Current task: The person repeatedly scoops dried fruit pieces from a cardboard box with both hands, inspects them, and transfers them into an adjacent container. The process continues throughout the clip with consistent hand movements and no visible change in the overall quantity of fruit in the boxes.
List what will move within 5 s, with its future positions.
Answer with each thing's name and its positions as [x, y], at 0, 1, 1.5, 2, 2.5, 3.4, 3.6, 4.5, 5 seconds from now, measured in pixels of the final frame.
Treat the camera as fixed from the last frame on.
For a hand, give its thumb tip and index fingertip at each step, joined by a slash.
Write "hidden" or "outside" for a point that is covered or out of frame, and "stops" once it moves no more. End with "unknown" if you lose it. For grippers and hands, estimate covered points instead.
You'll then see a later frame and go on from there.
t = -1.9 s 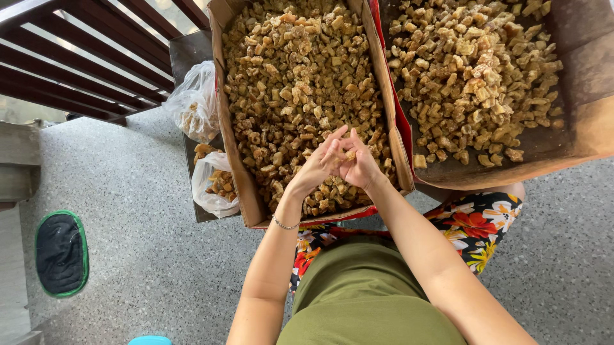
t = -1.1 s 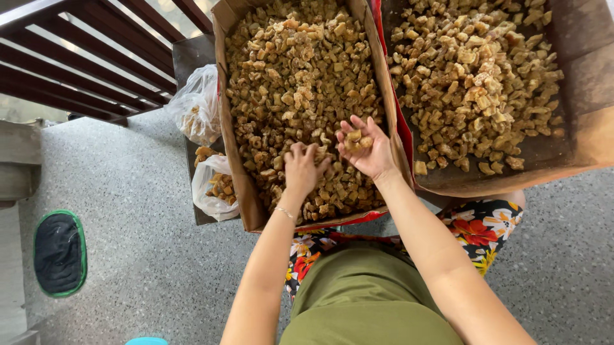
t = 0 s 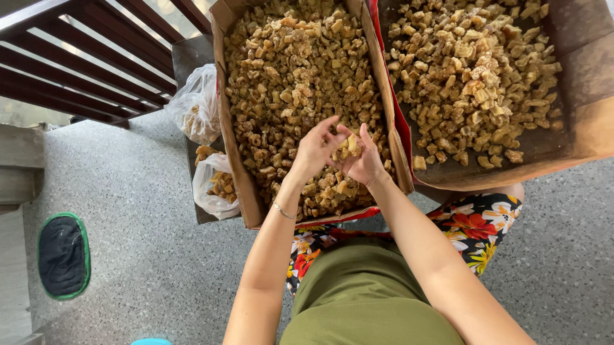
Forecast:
handful of dried fruit pieces: [348, 148] [356, 144] [350, 150] [347, 153] [349, 147] [362, 138] [359, 140] [348, 149] [357, 143]
left hand: [339, 136]/[334, 120] [348, 190]/[347, 175] [312, 146]/[319, 136] [333, 154]/[336, 134] [318, 139]/[319, 121] [304, 183]/[305, 168] [321, 180]/[318, 166] [331, 145]/[341, 123] [334, 165]/[329, 147]
right hand: [366, 125]/[338, 129] [363, 127]/[356, 122] [362, 126]/[342, 131] [362, 127]/[335, 136] [362, 126]/[342, 126] [382, 119]/[362, 115] [381, 120]/[359, 115] [363, 126]/[340, 121] [372, 124]/[360, 119]

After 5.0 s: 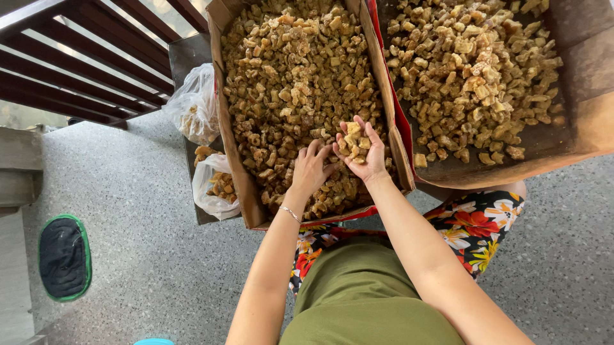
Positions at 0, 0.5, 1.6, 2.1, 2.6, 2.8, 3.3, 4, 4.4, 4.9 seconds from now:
handful of dried fruit pieces: [355, 143] [348, 146] [349, 148] [481, 31] hidden hidden hidden hidden hidden hidden
handful of dried fruit pieces: hidden hidden hidden hidden hidden hidden [315, 163] [330, 159] [338, 160] [337, 157]
left hand: [333, 165]/[327, 147] [306, 158]/[304, 149] [324, 176]/[310, 148] [338, 200]/[321, 168] [342, 204]/[322, 163] [332, 195]/[317, 166] [320, 168]/[315, 153] [319, 141]/[325, 138] [324, 133]/[333, 131] [321, 131]/[334, 128]
right hand: [370, 123]/[358, 118] [375, 120]/[346, 117] [364, 123]/[344, 122] outside/[496, 1] [387, 72]/[382, 76] [339, 156]/[343, 129] [325, 167]/[320, 155] [349, 135]/[328, 139] [357, 133]/[330, 136] [354, 132]/[329, 133]

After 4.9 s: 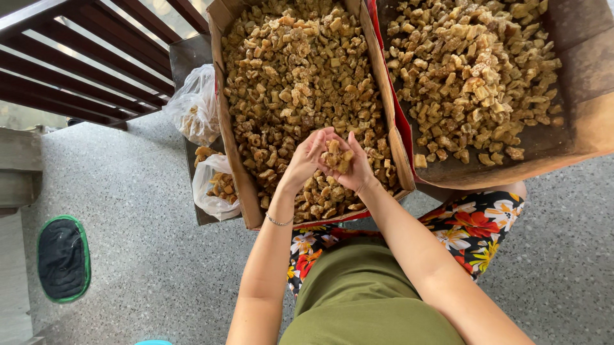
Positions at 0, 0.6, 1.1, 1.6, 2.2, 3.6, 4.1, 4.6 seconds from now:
handful of dried fruit pieces: [337, 157] [352, 146] [336, 150] [335, 156] [334, 157] [336, 155] [338, 159] [335, 155]
left hand: [321, 132]/[334, 128] [336, 184]/[328, 160] [302, 151]/[306, 145] [325, 141]/[326, 129] [317, 151]/[314, 121] [297, 162]/[309, 161] [337, 154]/[341, 151] [317, 148]/[321, 144]
right hand: [354, 132]/[329, 134] [372, 128]/[355, 122] [357, 130]/[336, 125] [350, 135]/[328, 136] [353, 135]/[329, 133] stops

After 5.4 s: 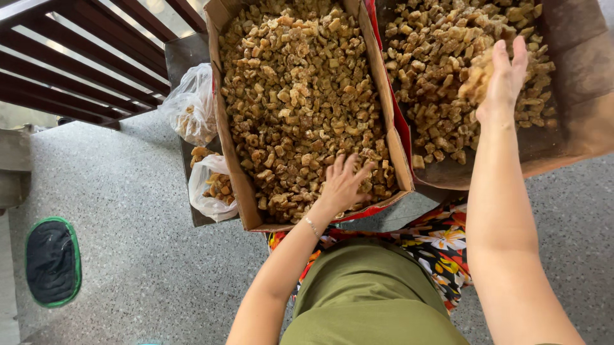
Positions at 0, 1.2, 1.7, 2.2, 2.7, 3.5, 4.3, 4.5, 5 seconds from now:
handful of dried fruit pieces: hidden [335, 156] [336, 155] [339, 159] [344, 157] [328, 164] [330, 170] [329, 166] [336, 161]
left hand: [369, 199]/[371, 163] [319, 146]/[324, 142] [321, 129]/[330, 127] [308, 150]/[307, 143] [295, 179]/[294, 175] [311, 152]/[309, 144] [320, 153]/[316, 143] [300, 143]/[314, 145] [329, 157]/[325, 143]
right hand: [501, 43]/[517, 36] [350, 135]/[324, 140] [355, 135]/[327, 135] [357, 136]/[331, 135] [361, 133]/[337, 135] [341, 138]/[321, 146] [327, 150]/[321, 148] [329, 147]/[322, 147] [357, 135]/[326, 140]

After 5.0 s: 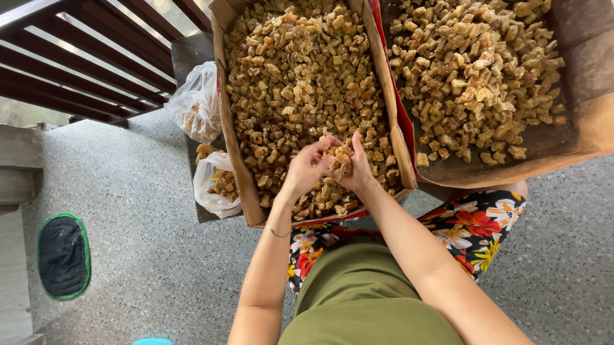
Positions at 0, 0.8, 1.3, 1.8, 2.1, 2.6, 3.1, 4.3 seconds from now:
handful of dried fruit pieces: [339, 159] [341, 155] [340, 156] [342, 157] [339, 156] [340, 157] [397, 115] hidden
left hand: [331, 155]/[327, 141] [315, 185]/[300, 161] [312, 154]/[313, 138] [328, 147]/[330, 138] [320, 143]/[328, 139] [309, 163]/[303, 148] [322, 182]/[304, 162] [312, 191]/[310, 178]
right hand: [360, 133]/[328, 138] [358, 132]/[338, 134] [364, 132]/[335, 132] [362, 131]/[332, 133] [362, 133]/[332, 134] [350, 136]/[339, 135] [426, 95]/[403, 94] [348, 138]/[340, 137]

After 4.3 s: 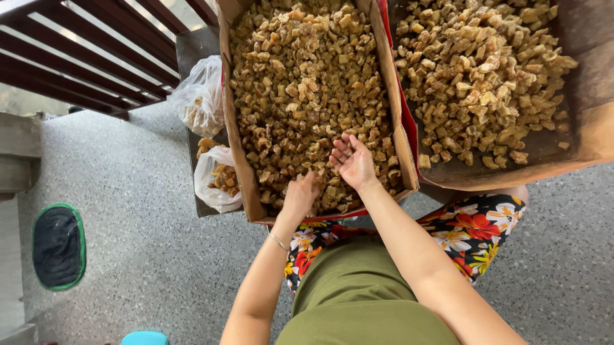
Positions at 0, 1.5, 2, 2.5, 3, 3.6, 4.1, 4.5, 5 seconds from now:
handful of dried fruit pieces: hidden [350, 154] [339, 156] [341, 155] [345, 155] [340, 156] [350, 153] [476, 60] hidden
small clump of dried fruit: hidden hidden hidden hidden hidden [302, 158] [303, 160] [313, 153] [319, 148]
left hand: [316, 189]/[314, 176] [309, 186]/[304, 177] [316, 147]/[318, 135] [328, 145]/[328, 125] [283, 182]/[270, 162] [286, 146]/[307, 145] [294, 153]/[307, 153] [316, 164]/[311, 140] [322, 161]/[315, 141]
right hand: [353, 137]/[346, 136] [359, 134]/[347, 135] [359, 133]/[335, 132] [358, 135]/[335, 134] [363, 133]/[340, 136] [359, 136]/[337, 133] [367, 128]/[347, 131] [480, 44]/[472, 38] [325, 156]/[322, 136]

